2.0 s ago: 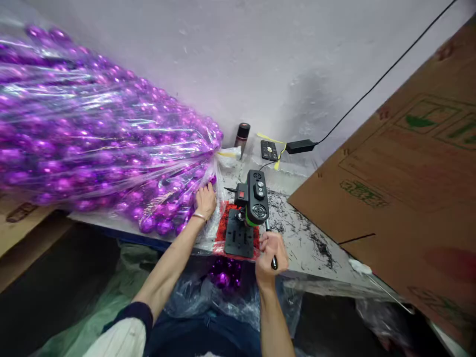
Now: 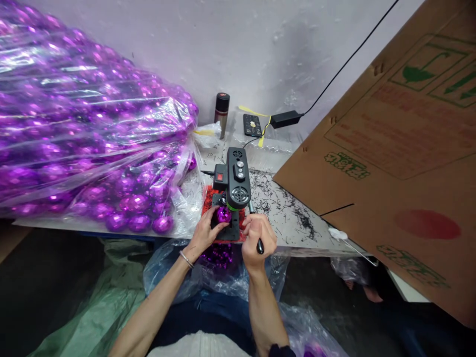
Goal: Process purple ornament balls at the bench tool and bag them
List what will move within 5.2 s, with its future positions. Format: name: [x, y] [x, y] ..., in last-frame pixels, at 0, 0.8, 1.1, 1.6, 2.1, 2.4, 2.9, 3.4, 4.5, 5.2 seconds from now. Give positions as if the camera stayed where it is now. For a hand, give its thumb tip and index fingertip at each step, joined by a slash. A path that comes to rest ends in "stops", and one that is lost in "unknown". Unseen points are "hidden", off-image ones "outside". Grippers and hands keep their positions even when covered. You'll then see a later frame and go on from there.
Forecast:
purple ornament ball: hidden hidden hidden hidden hidden [180, 173] [198, 189] [207, 215] [212, 212] [228, 219]
left hand: [227, 222]/[221, 207] [232, 225]/[225, 209] [232, 225]/[225, 210] [233, 228]/[227, 212] [193, 182]/[190, 170] [185, 178]/[185, 168] [198, 181]/[199, 179] [213, 212]/[211, 206] [211, 206]/[209, 202] [231, 227]/[226, 211]
right hand: [253, 223]/[242, 235] [251, 234]/[238, 240] [249, 237]/[237, 240] [257, 224]/[245, 240] [253, 228]/[241, 241] [253, 228]/[240, 241] [256, 224]/[243, 239] [259, 216]/[246, 234] [257, 220]/[245, 237] [259, 214]/[246, 231]

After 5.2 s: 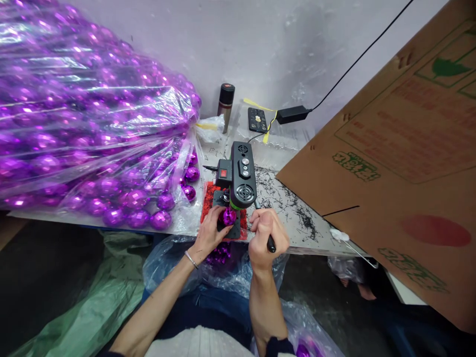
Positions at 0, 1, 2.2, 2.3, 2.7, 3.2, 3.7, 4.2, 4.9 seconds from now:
drill press lever handle: [266, 231] [254, 237] [264, 235] [260, 235] [258, 237] [261, 236] [261, 235] [260, 237] [254, 236]
purple ornament ball: [228, 216] [230, 216] [230, 233] [227, 237] hidden hidden hidden hidden hidden
purple ornament ball: [189, 193] [189, 193] [189, 193] [189, 193] [190, 195] [207, 208] [223, 210] [229, 215] [229, 216]
left hand: [232, 224]/[226, 209] [230, 223]/[224, 208] [229, 240]/[226, 219] [218, 221]/[213, 202] [205, 192]/[191, 195] [207, 201]/[207, 200] [228, 219]/[219, 201] [233, 224]/[225, 208] [233, 224]/[226, 208]
right hand: [263, 216]/[249, 232] [254, 236]/[240, 240] [262, 220]/[250, 238] [260, 224]/[247, 240] [257, 226]/[245, 241] [259, 224]/[246, 240] [258, 225]/[246, 238] [258, 226]/[246, 240] [255, 236]/[241, 242]

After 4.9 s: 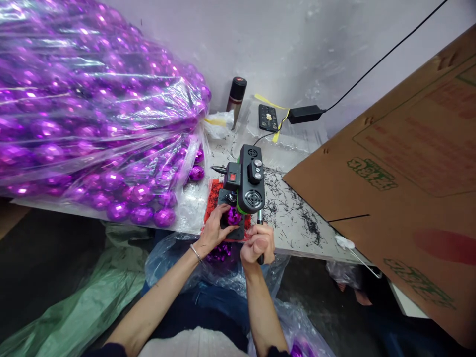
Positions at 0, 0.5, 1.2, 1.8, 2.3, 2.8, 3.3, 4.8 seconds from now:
drill press lever handle: [260, 240] [258, 239] [263, 241] [262, 240] [275, 237] [272, 238] [273, 239] [259, 240]
purple ornament ball: [234, 216] [234, 217] [227, 245] hidden hidden hidden hidden hidden
purple ornament ball: [196, 174] [196, 174] [196, 174] [204, 173] [212, 210] [227, 215] [231, 216] [234, 216]
left hand: [236, 224]/[230, 208] [235, 223]/[230, 208] [200, 180]/[201, 172] [208, 182]/[205, 167] [220, 206]/[216, 200] [230, 220]/[226, 205] [233, 220]/[231, 204] [233, 222]/[230, 206]
right hand: [262, 240]/[246, 245] [256, 241]/[244, 243] [263, 233]/[248, 245] [261, 233]/[248, 245] [275, 220]/[259, 238] [269, 224]/[253, 236] [270, 224]/[254, 237] [260, 241]/[244, 243]

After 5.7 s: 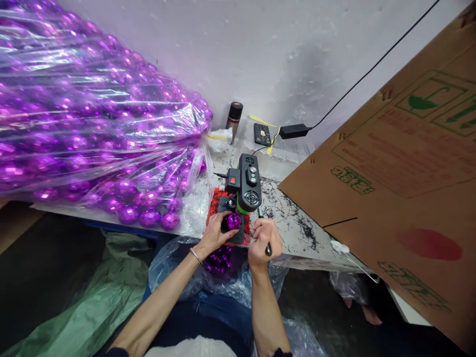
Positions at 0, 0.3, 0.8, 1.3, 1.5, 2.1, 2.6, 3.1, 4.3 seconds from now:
purple ornament ball: [233, 221] [235, 248] hidden hidden hidden hidden hidden hidden hidden
purple ornament ball: [202, 167] [202, 167] [200, 163] [207, 174] [208, 197] [230, 218] [234, 219] [234, 220] hidden
left hand: [235, 232]/[232, 216] [218, 207]/[218, 197] [203, 173]/[203, 162] [211, 172]/[210, 170] [205, 192]/[209, 195] [233, 227]/[228, 211] [237, 228]/[231, 211] [236, 228]/[231, 212] [201, 199]/[205, 187]
right hand: [264, 227]/[252, 239] [262, 229]/[250, 242] [259, 232]/[245, 242] [260, 230]/[248, 242] [264, 225]/[251, 239] [265, 221]/[254, 235] [260, 230]/[247, 240] [258, 240]/[245, 243] [261, 230]/[249, 243]

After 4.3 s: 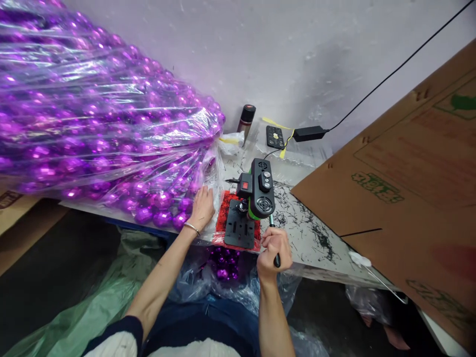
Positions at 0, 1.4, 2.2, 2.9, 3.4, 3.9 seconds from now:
purple ornament ball: hidden [214, 215] [239, 223] [243, 223] stops
left hand: [212, 200]/[216, 188] [210, 212]/[216, 217] [243, 230]/[236, 213] [248, 230]/[241, 215] stops
right hand: [274, 237]/[261, 249] [276, 236]/[261, 248] [275, 236]/[260, 247] [271, 243]/[256, 248] [271, 247]/[255, 248] [268, 246]/[255, 249]

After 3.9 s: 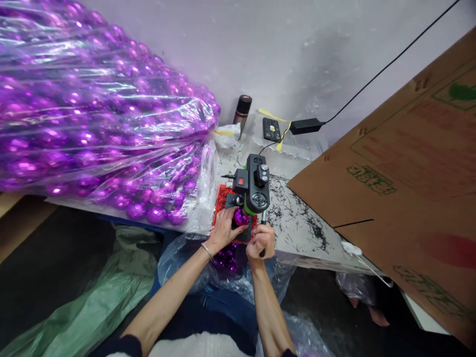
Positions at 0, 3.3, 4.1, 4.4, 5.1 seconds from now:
drill press lever handle: [263, 238] [279, 231] stops
large clear bag of purple balls: [100, 119] [46, 95] [134, 116] stops
purple ornament ball: hidden [207, 182] [207, 181] [211, 198] [234, 216]
left hand: [245, 223]/[239, 207] [195, 189]/[194, 177] [220, 180]/[208, 179] [206, 195]/[210, 186] [239, 222]/[233, 205]
right hand: [264, 237]/[251, 241] [196, 218]/[196, 208] [207, 247]/[201, 235] [210, 257]/[201, 246] [223, 265]/[214, 254]

